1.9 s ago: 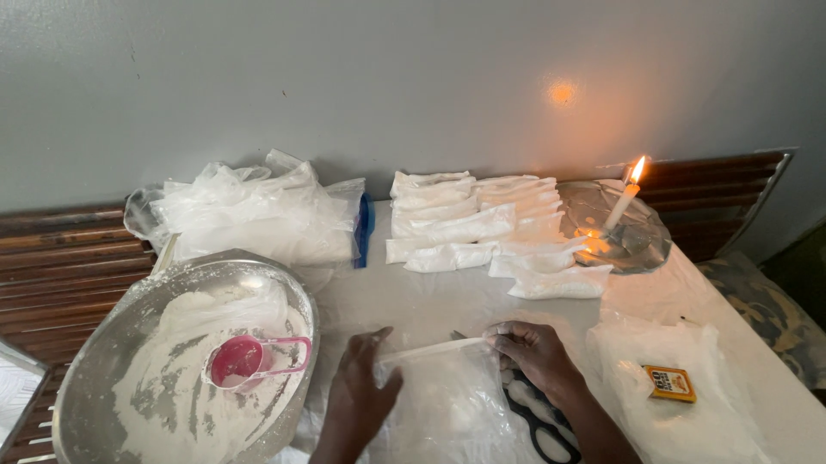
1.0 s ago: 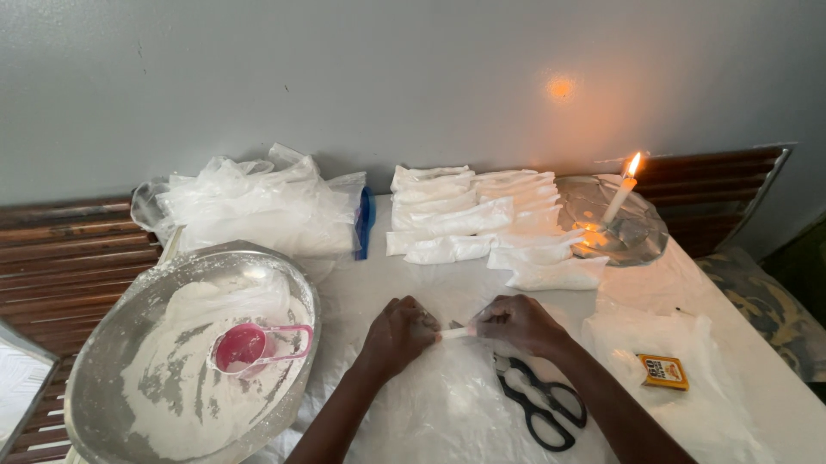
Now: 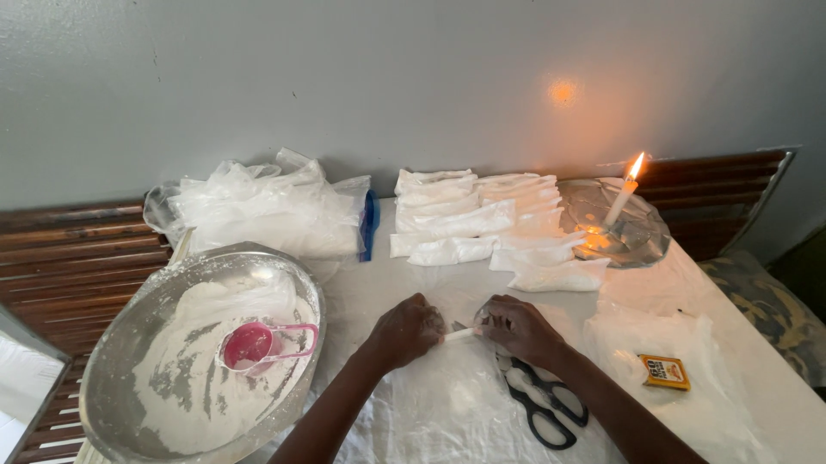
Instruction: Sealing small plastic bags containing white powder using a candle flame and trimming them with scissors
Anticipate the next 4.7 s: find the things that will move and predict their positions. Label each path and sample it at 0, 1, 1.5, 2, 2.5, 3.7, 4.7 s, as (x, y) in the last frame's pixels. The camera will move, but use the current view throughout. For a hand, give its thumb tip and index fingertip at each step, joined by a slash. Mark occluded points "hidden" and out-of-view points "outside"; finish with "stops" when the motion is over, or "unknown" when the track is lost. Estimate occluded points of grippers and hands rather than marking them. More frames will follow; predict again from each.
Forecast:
clear plastic bag with folded edge: (456, 382) (443, 388) (442, 390) (442, 390) (447, 389) (629, 252) (647, 205)
left hand: (435, 339)/(438, 329) (400, 346)/(403, 348) (388, 362)/(391, 362) (389, 352)/(388, 344) (385, 348)/(385, 350) (570, 219)/(569, 218) (607, 190)/(602, 200)
right hand: (479, 330)/(483, 324) (484, 337)/(487, 341) (491, 341)/(486, 344) (488, 336)/(496, 334) (488, 334)/(475, 317) (689, 213)/(685, 217) (682, 174)/(678, 183)

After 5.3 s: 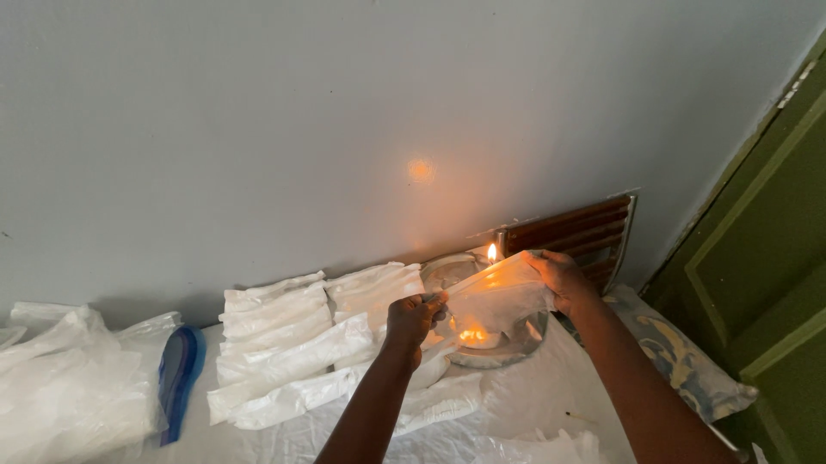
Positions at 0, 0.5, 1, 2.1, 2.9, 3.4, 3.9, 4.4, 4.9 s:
clear plastic bag with folded edge: (498, 296) (492, 300) (489, 304) (493, 302) (496, 295) (504, 286) (512, 282) (509, 284) (494, 289)
left hand: (447, 295)/(445, 304) (436, 305)/(434, 310) (429, 312)/(431, 316) (439, 322)/(441, 326) (444, 312)/(447, 319) (455, 295)/(454, 305) (463, 292)/(463, 301) (460, 291)/(458, 298) (443, 294)/(441, 301)
right hand: (517, 252)/(521, 262) (512, 260)/(510, 264) (505, 260)/(503, 264) (507, 255)/(507, 262) (511, 250)/(515, 260) (521, 247)/(526, 254) (530, 242)/(536, 254) (525, 243)/(531, 253) (510, 247)/(514, 257)

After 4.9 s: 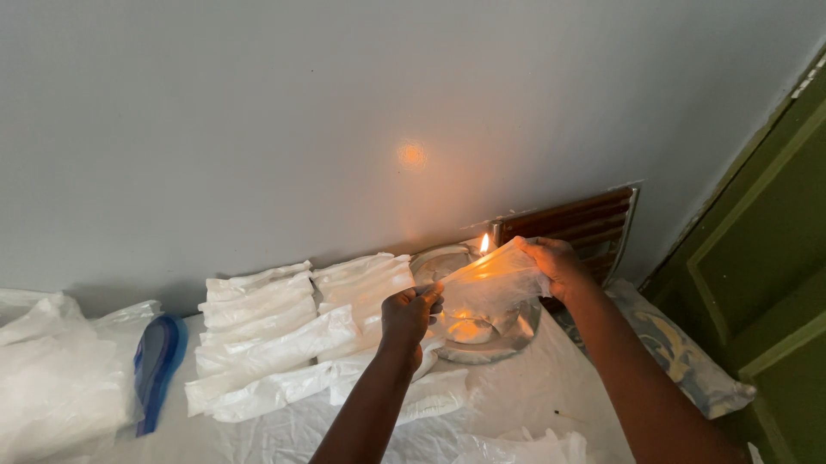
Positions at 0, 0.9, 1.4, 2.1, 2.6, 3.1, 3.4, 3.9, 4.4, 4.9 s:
clear plastic bag with folded edge: (494, 281) (519, 399) outside outside (505, 354) (511, 318) (508, 319) (505, 325) (511, 341) (527, 377)
left hand: (441, 286)/(439, 293) (456, 420)/(441, 375) outside/(523, 450) (520, 419)/(510, 423) (491, 314)/(486, 315) (489, 283)/(487, 289) (486, 283)/(484, 289) (486, 283)/(483, 291) (498, 297)/(488, 306) (523, 322)/(516, 318)
right hand: (512, 238)/(516, 249) (560, 309)/(555, 323) (601, 398)/(592, 399) (546, 372)/(559, 401) (514, 291)/(511, 295) (507, 254)/(504, 260) (501, 254)/(500, 261) (496, 258)/(499, 264) (501, 262)/(505, 269) (529, 292)/(522, 296)

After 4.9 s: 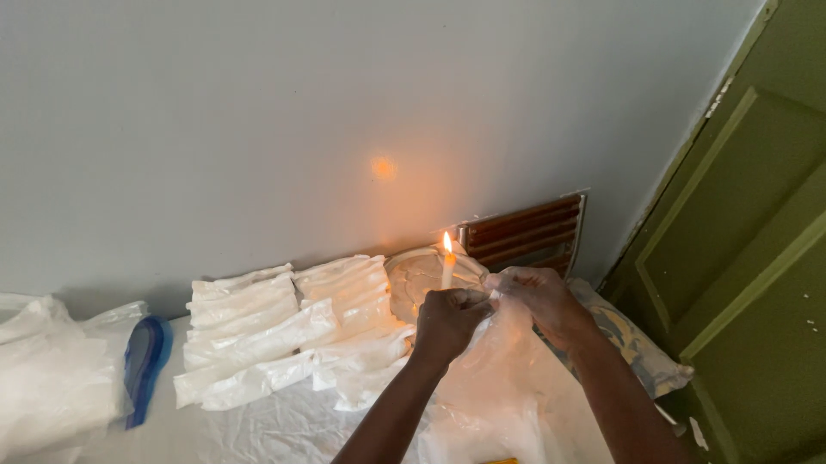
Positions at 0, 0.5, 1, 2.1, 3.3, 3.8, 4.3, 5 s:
clear plastic bag with folded edge: (497, 354) (510, 351) (512, 363) (467, 287) (481, 272) (488, 269) (493, 269) (502, 314)
left hand: (492, 307)/(486, 305) (489, 334)/(485, 336) (493, 330)/(496, 325) (429, 269)/(428, 278) (448, 268)/(450, 275) (455, 270)/(456, 273) (459, 268)/(461, 271) (450, 309)/(424, 282)
right hand: (496, 280)/(490, 285) (545, 283)/(539, 280) (531, 327)/(529, 324) (489, 249)/(493, 253) (495, 233)/(500, 239) (501, 233)/(503, 238) (507, 231)/(510, 236) (543, 246)/(541, 248)

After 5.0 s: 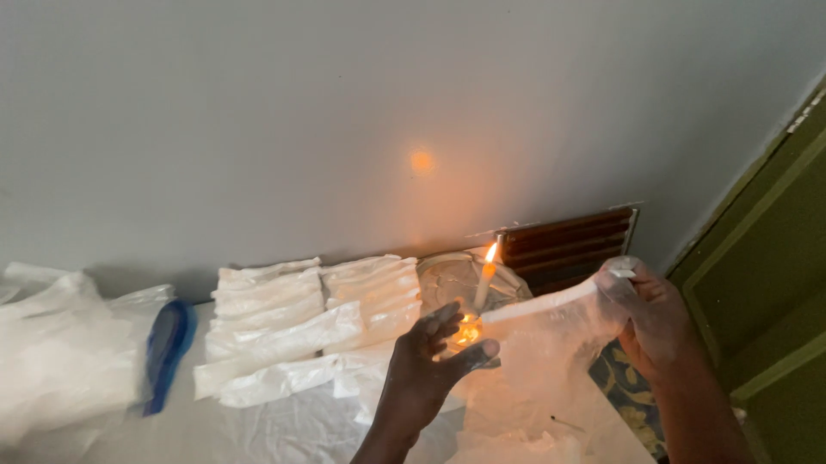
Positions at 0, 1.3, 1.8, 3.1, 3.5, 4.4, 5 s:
clear plastic bag with folded edge: (549, 348) outside (433, 454) (510, 303) (508, 307) outside outside
left hand: (498, 347)/(465, 306) outside (371, 397)/(335, 432) (474, 287)/(474, 299) (473, 289)/(472, 299) outside outside
right hand: (605, 277)/(602, 278) outside (504, 385)/(499, 384) (537, 249)/(540, 261) (548, 262)/(552, 277) outside outside

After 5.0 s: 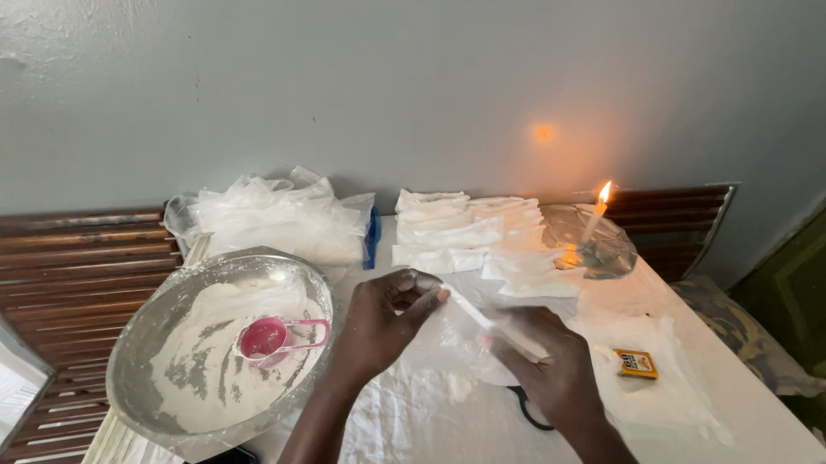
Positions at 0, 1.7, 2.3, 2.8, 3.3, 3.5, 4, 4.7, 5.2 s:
clear plastic bag with folded edge: (467, 342) (505, 358) (527, 349) (546, 362) (498, 332) (490, 331) (683, 317) (624, 360) (631, 373)
yellow matchbox: (635, 363) (635, 363) (635, 363) (635, 363) (635, 363) (635, 363) (644, 362) (657, 360) (660, 347)
left hand: (445, 294)/(446, 297) (450, 312)/(445, 312) (491, 335)/(481, 330) (501, 308)/(500, 308) (490, 334)/(500, 334) (485, 330)/(496, 332) (654, 311)/(664, 313) (606, 355)/(585, 320) (647, 386)/(619, 326)
right hand: (485, 341)/(485, 314) (551, 324)/(481, 326) (580, 356)/(557, 322) (582, 352)/(580, 364) (543, 363)/(536, 338) (641, 369)/(635, 340) (675, 391)/(689, 368) (656, 360)/(663, 352) (650, 351)/(668, 343)

